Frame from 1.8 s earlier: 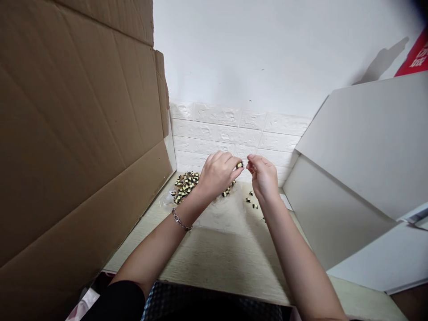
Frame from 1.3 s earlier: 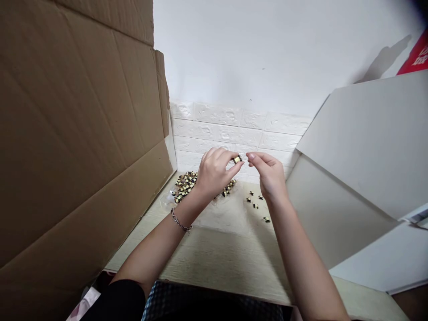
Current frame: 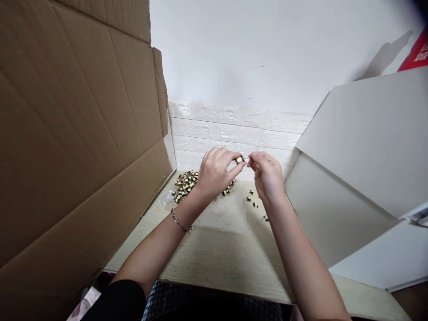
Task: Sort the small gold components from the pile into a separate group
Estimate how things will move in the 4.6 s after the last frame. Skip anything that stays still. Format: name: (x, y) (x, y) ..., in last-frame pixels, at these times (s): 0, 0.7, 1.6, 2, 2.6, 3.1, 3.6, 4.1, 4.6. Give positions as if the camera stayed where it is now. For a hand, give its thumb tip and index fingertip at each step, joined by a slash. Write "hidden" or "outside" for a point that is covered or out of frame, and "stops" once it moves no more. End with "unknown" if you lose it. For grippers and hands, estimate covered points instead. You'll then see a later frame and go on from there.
small gold and black component: (239, 160) (241, 161) (237, 160) (239, 162) (241, 162) (244, 166) (248, 166) (242, 160) (244, 162)
left hand: (244, 163)/(240, 158) (246, 165)/(242, 158) (242, 163)/(238, 159) (244, 165)/(240, 161) (246, 167)/(242, 160) (248, 170)/(246, 161) (253, 170)/(249, 162) (250, 168)/(242, 148) (249, 170)/(241, 144)
right hand: (253, 153)/(251, 159) (245, 158)/(247, 160) (251, 153)/(247, 156) (249, 153)/(246, 157) (252, 151)/(248, 156) (244, 157)/(244, 160) unknown

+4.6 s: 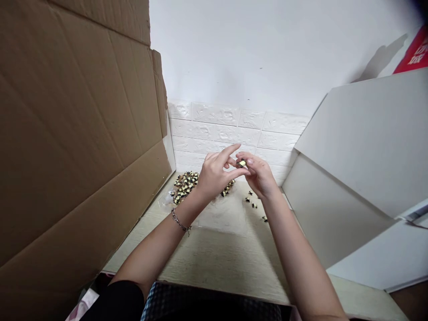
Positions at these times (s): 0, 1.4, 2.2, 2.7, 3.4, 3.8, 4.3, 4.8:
small gold and black component: (242, 163) (248, 179) (232, 159) (231, 159) (233, 162) (235, 162) (238, 162) (234, 159)
left hand: (247, 171)/(239, 146) (247, 181)/(253, 177) (237, 163)/(235, 156) (237, 162)/(234, 155) (238, 166)/(237, 159) (238, 166)/(239, 159) (242, 167)/(242, 159) (238, 164)/(237, 156)
right hand: (247, 160)/(242, 159) (244, 175)/(244, 175) (253, 159)/(253, 161) (247, 163)/(245, 162) (249, 161)/(246, 161) (251, 159)/(249, 162) (251, 157)/(250, 162) (248, 162)/(247, 161)

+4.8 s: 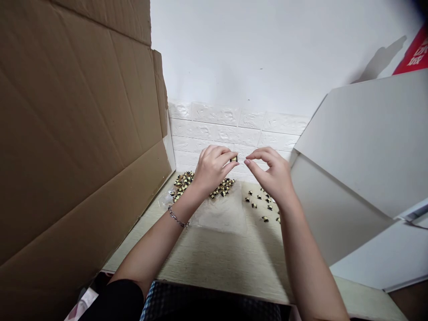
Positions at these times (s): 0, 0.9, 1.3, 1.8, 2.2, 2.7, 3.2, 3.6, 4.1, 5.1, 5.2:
left hand: (238, 163)/(237, 155) (238, 164)/(237, 156) (236, 162)/(234, 155) (238, 163)/(237, 156) (240, 163)/(238, 156) (237, 162)/(235, 155) (239, 163)/(236, 156) (242, 165)/(242, 160) (242, 167)/(243, 161) (236, 161)/(238, 165) (238, 161)/(239, 165)

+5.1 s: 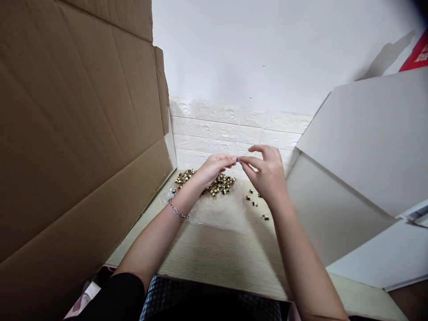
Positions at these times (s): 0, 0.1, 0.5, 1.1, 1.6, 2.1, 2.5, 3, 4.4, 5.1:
left hand: (237, 158)/(239, 163) (239, 159)/(240, 162) (239, 160)/(239, 153) (241, 157)/(240, 151) (240, 153)/(241, 153) (236, 157)/(236, 151) (237, 160)/(237, 153) (241, 165)/(240, 158) (239, 154)/(239, 160) (241, 158)/(241, 150)
right hand: (244, 161)/(239, 159) (244, 160)/(240, 159) (249, 156)/(246, 154) (251, 156)/(248, 154) (247, 160)/(242, 157) (245, 160)/(240, 159) (246, 159)/(241, 159) (245, 158)/(243, 159) (245, 159)/(243, 159) (249, 158)/(245, 159)

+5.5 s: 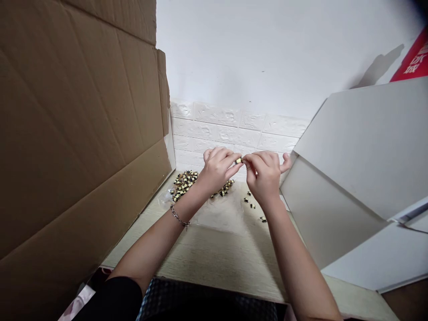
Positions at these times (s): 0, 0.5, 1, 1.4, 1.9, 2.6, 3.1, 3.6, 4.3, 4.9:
small gold and black component: (238, 160) (245, 160) (243, 162) (242, 162) (241, 162) (238, 162) (230, 152) (240, 161) stops
left hand: (242, 165)/(243, 157) (245, 162)/(248, 162) (241, 159)/(244, 163) (239, 158)/(242, 162) (239, 158)/(243, 163) (239, 159)/(240, 162) (235, 155)/(235, 149) (245, 166)/(247, 157) (245, 170)/(247, 162) (243, 168)/(246, 161)
right hand: (248, 161)/(243, 161) (250, 158)/(247, 160) (249, 159)/(246, 160) (248, 160)/(245, 161) (248, 161)/(244, 162) (246, 163)/(243, 163) (251, 156)/(249, 157) (249, 155)/(243, 159) (255, 154)/(252, 155) (255, 159)/(252, 158)

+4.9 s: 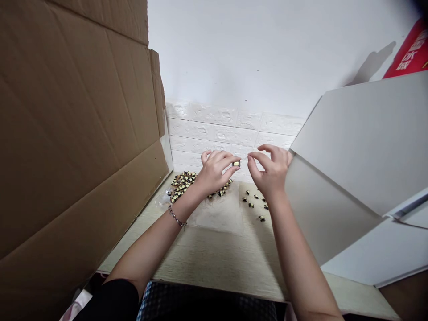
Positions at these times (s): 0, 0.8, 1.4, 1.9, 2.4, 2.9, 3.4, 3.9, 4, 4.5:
right hand: (251, 158)/(248, 158) (242, 159)/(240, 162) (240, 160)/(239, 163) (242, 158)/(239, 159) stops

